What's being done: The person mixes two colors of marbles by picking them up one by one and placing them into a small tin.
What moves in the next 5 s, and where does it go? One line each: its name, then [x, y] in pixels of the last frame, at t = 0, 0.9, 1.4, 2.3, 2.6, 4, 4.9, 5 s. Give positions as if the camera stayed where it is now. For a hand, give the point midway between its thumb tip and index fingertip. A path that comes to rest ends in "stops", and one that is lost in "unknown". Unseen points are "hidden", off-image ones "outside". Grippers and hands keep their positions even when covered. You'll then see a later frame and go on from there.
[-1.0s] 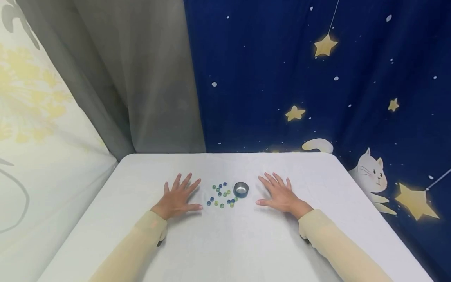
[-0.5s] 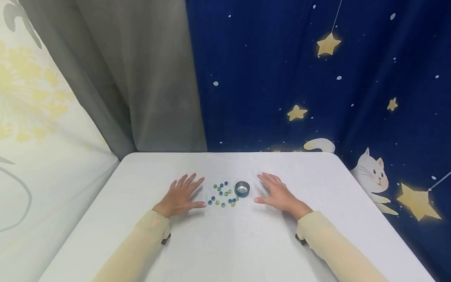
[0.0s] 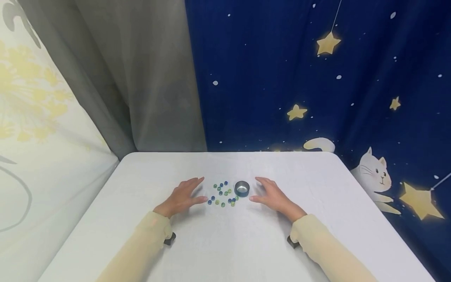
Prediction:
blue glass marble: [209, 202] [209, 202] [209, 202] [209, 202] [209, 202] [209, 193] [219, 185] [219, 185]
left hand: [201, 189] [199, 184] [202, 189] [206, 201] [206, 202] [204, 194] [213, 185] [215, 185]
right hand: [249, 188] [243, 187] [241, 187] stops

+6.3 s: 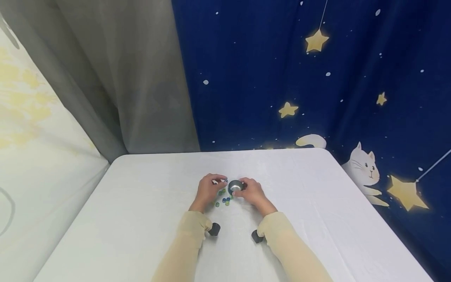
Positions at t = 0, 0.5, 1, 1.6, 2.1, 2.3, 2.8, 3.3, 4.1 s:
left hand: [222, 181] [228, 178] [225, 179] [218, 182] [215, 180] [213, 179] [211, 183] [210, 188] [204, 198]

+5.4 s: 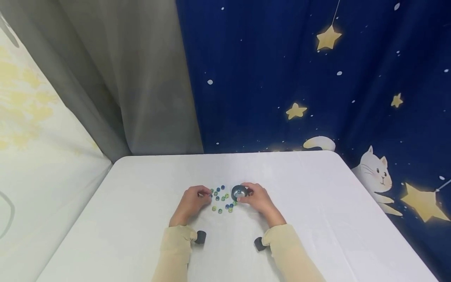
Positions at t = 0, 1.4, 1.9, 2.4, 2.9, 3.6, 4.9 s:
blue glass marble: [211, 194] [230, 185] [234, 186] hidden hidden hidden hidden
left hand: [206, 197] [226, 186] [229, 186] [226, 185] [218, 189] [210, 200] [209, 206]

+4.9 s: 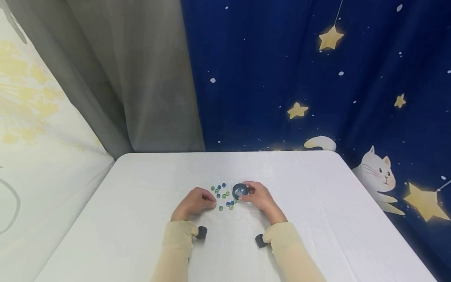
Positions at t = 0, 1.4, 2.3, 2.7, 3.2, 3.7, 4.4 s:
yellow-green glass marble: [215, 205] [217, 195] [226, 185] [229, 184] [230, 181] [234, 181] hidden
left hand: [211, 204] [213, 196] [222, 185] [224, 184] [226, 181] [229, 181] [223, 178]

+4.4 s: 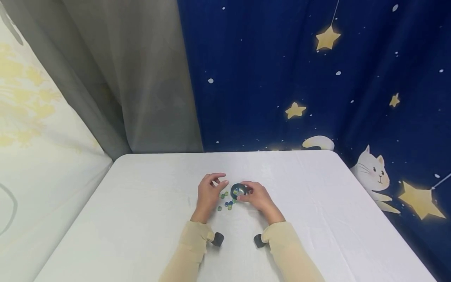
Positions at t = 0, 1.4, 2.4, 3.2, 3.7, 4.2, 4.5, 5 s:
green glass marble: [219, 208] [219, 208] [219, 208] [219, 205] [219, 198] [220, 190] [222, 191] [226, 187]
left hand: [222, 179] [214, 204] [215, 210] [215, 207] [215, 200] [216, 194] [217, 193] [222, 189]

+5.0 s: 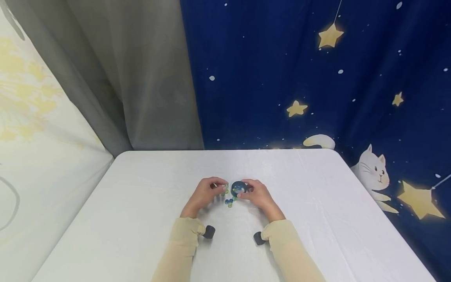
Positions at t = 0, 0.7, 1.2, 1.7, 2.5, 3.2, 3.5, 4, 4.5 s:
left hand: [222, 187] [226, 178] [228, 178] [229, 178] [225, 180] [222, 193] [223, 196] [223, 201] [222, 201]

